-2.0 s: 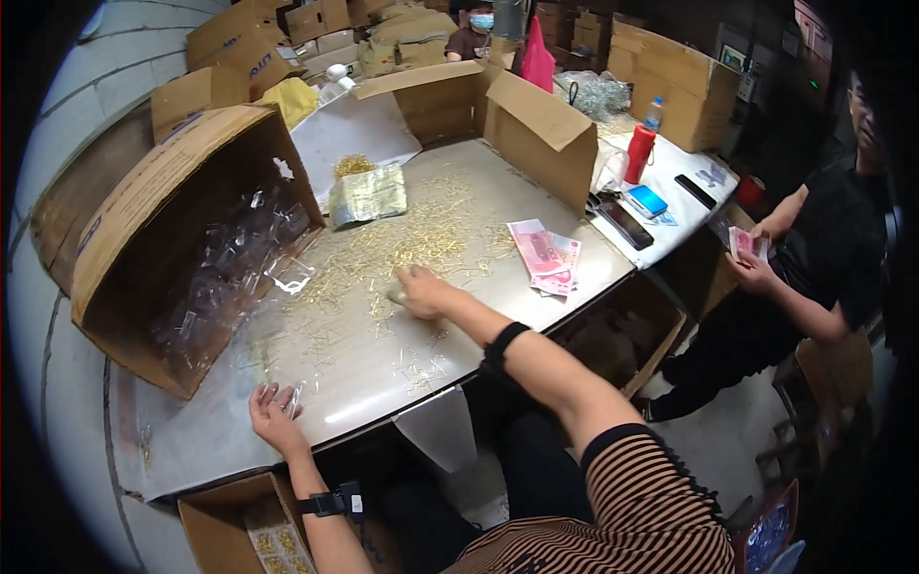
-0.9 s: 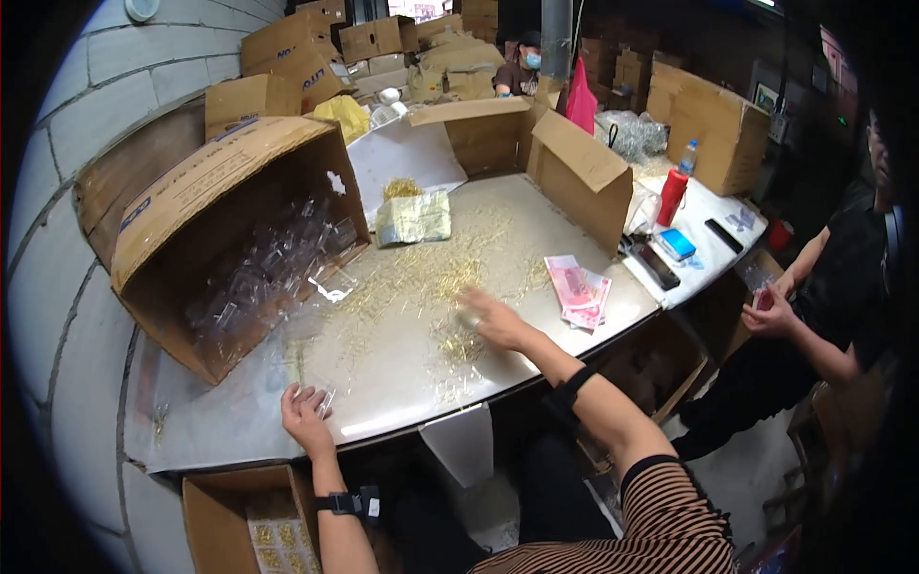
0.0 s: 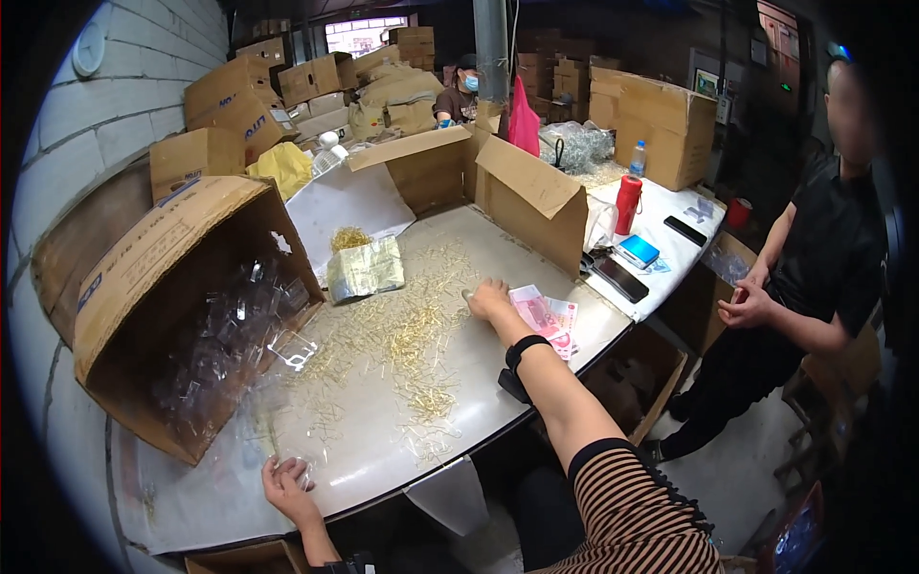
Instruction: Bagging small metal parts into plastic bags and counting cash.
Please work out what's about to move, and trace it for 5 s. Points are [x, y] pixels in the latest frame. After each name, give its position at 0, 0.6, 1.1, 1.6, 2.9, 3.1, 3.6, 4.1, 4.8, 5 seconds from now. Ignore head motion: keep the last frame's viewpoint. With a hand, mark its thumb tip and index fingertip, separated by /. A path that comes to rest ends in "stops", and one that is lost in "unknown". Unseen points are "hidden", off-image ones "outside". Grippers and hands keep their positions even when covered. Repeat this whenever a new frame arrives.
stack of banknotes: [550, 320] [508, 326] [509, 334] [546, 325] [562, 309] [566, 303] [561, 290] [575, 296] stops
small clear plastic box: [297, 474] [298, 473] [298, 471] [302, 468] [295, 475] [293, 473] [295, 474] [295, 475] [449, 566] [486, 541]
left hand: [284, 473]/[273, 455] [285, 469]/[275, 451] [282, 470]/[273, 452] [285, 468]/[276, 450] [281, 472]/[271, 454] [279, 473]/[269, 454] [280, 472]/[269, 455] [281, 474]/[271, 457] [431, 560]/[440, 554] [454, 526]/[474, 517]
right hand: [468, 289]/[490, 280] [500, 327]/[509, 311] [499, 343]/[508, 336] [560, 338]/[573, 321] [578, 312]/[580, 308] [586, 299]/[583, 295] [567, 308]/[575, 291] [483, 361]/[485, 339] [422, 412]/[420, 381] [417, 461]/[406, 433]

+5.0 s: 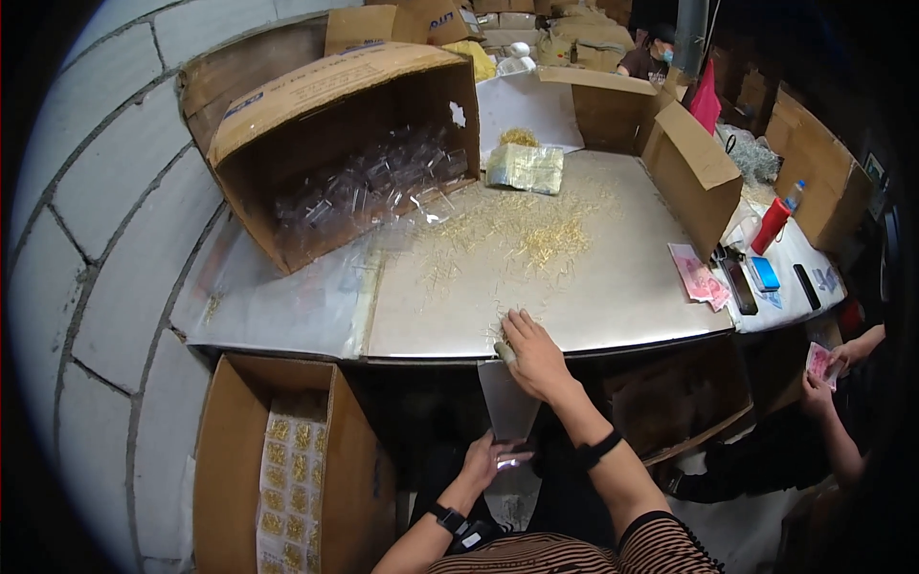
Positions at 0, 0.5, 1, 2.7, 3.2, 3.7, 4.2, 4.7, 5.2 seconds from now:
small clear plastic box: [507, 459] [513, 446] [514, 444] [504, 467] [533, 465] [529, 472] [521, 480] [516, 482] [512, 485]
left hand: [492, 429]/[511, 431] [495, 425]/[517, 427] [490, 419]/[515, 423] [496, 433]/[511, 435] [527, 448]/[534, 444] [521, 449]/[525, 452] [515, 445]/[530, 452] [515, 453]/[525, 452] [513, 460]/[522, 457]
right hand: [503, 345]/[508, 316] [564, 296]/[571, 274] [565, 415]/[549, 391] [505, 478]/[511, 448] [555, 460]/[564, 431] [551, 463]/[552, 457] [525, 485]/[530, 455] [524, 487]/[526, 472] [517, 486]/[519, 472]

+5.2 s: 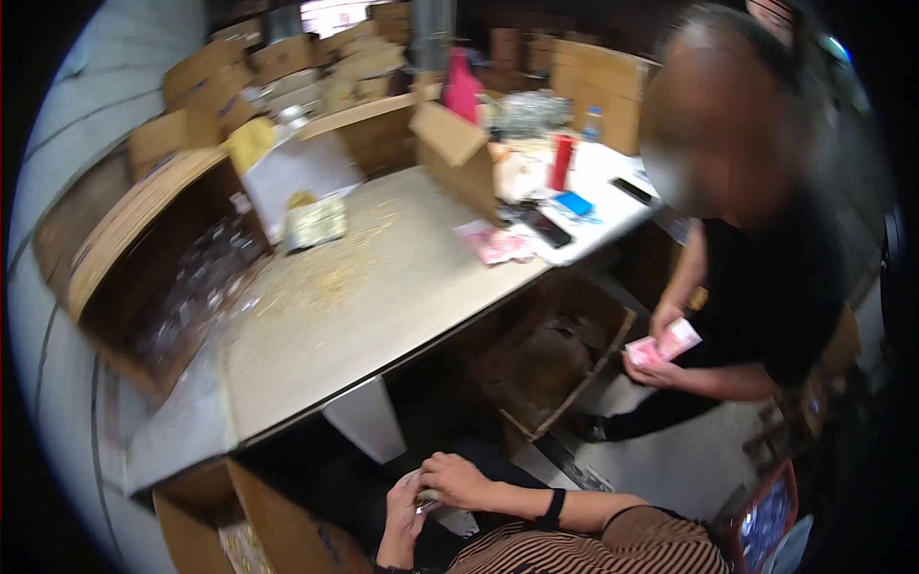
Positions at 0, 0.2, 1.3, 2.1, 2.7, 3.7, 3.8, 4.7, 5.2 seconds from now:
small clear plastic box: [427, 497] [412, 498] [416, 481] [421, 470] [430, 487] [452, 488] [453, 488] [438, 478] [440, 479]
pile of small gold pins: [333, 273] [333, 273] [352, 273] stops
left hand: [413, 475]/[422, 470] [401, 495]/[405, 487] [391, 470]/[408, 467] [395, 456]/[414, 450] [417, 474]/[428, 470] [437, 472]/[448, 470] [440, 472]/[452, 469] [420, 460]/[433, 456] [421, 461]/[434, 455]
right hand: [429, 495]/[423, 483] [411, 460]/[395, 449] [351, 315]/[348, 290] [384, 408]/[355, 391] [442, 471]/[425, 452] [446, 466]/[444, 460] [444, 466]/[443, 459] [445, 483]/[429, 457] [447, 486]/[432, 457]

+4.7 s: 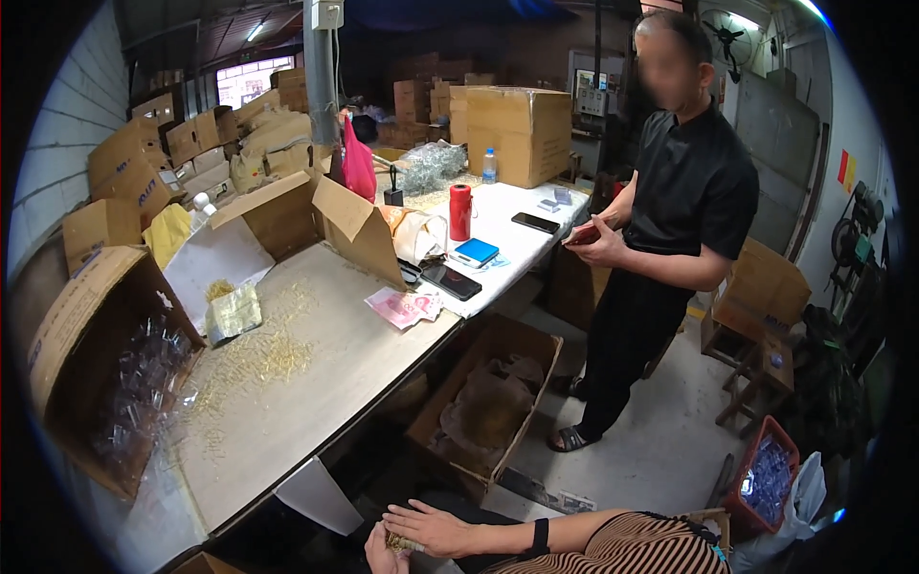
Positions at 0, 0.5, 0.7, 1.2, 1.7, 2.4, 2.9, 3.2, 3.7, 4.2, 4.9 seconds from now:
right hand: [410, 543]/[386, 522] [413, 545]/[390, 522] [412, 548]/[390, 524] [408, 556]/[385, 535] [415, 558]/[387, 535] [426, 561]/[395, 549] [425, 561]/[392, 549] [419, 564]/[386, 548] [423, 554]/[385, 542] [421, 557]/[391, 538] [418, 559]/[391, 533]

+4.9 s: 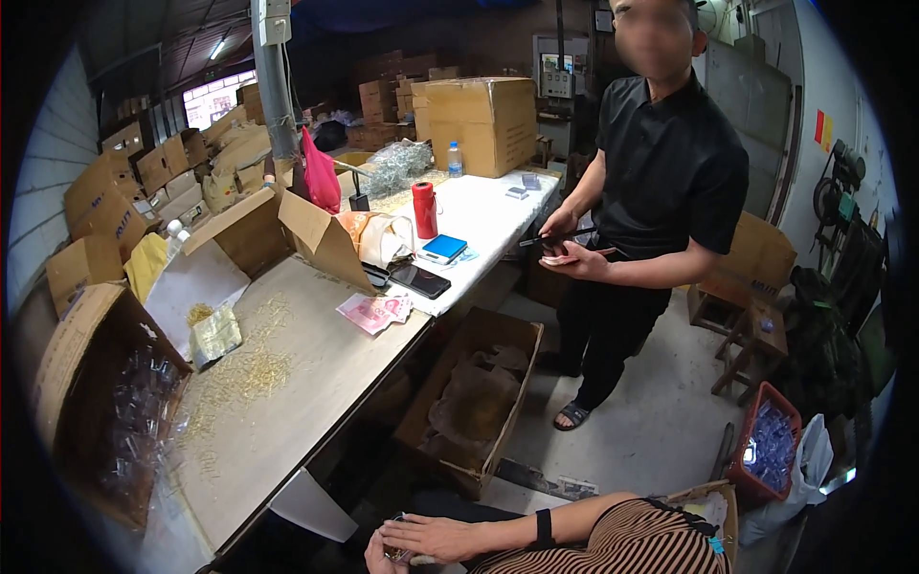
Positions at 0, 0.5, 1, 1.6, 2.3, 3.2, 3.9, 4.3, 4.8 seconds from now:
small clear plastic box: [396, 542] [373, 536] [342, 543] hidden hidden hidden hidden hidden hidden
left hand: [374, 534]/[390, 528] [341, 534]/[363, 524] [312, 546]/[327, 537] unknown
right hand: [415, 561]/[385, 537] [417, 528]/[395, 510] [434, 550]/[410, 548] [426, 565]/[411, 564] outside outside [364, 525]/[352, 516] [348, 510]/[343, 502] [411, 351]/[418, 342]

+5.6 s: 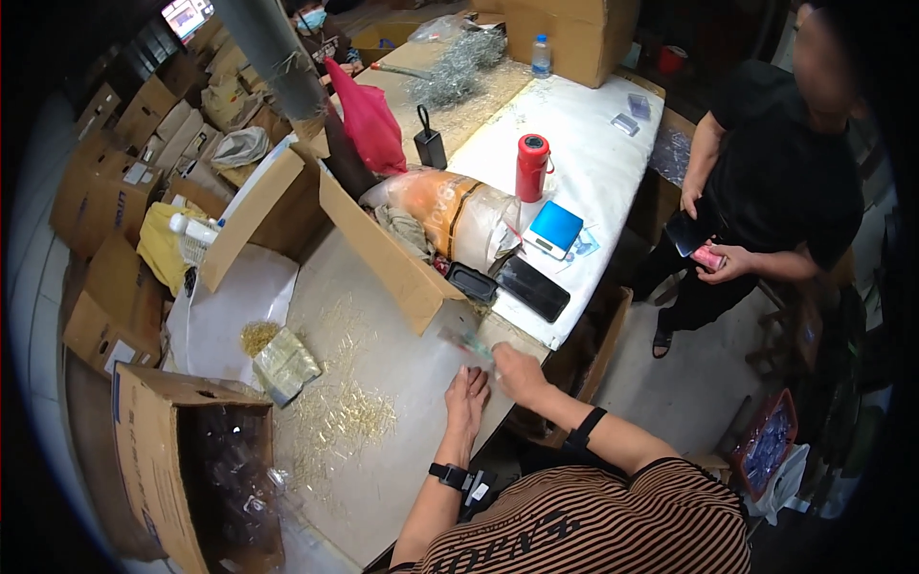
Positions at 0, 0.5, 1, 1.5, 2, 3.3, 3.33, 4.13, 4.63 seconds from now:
stack of banknotes: [467, 342] [453, 382] [456, 388] [458, 383] [452, 401] [435, 387] [435, 386] [460, 391] [456, 383]
blue banknote: [580, 247] [580, 247] [579, 243] [577, 287] [460, 381] [464, 372] [464, 372] hidden hidden
left hand: [467, 371]/[472, 369] [460, 388]/[454, 378] [458, 397]/[455, 388] [462, 393]/[459, 382] [453, 397]/[455, 387] [447, 393]/[442, 386] [448, 393]/[444, 385] [458, 395]/[451, 384] [456, 379]/[454, 366]
right hand: [496, 376]/[492, 358] [561, 319]/[556, 310] [564, 256]/[576, 264] [578, 296]/[578, 293] [481, 383]/[482, 377] [481, 379]/[478, 372] [480, 380]/[476, 373] [467, 387]/[462, 371] [471, 382]/[463, 356]

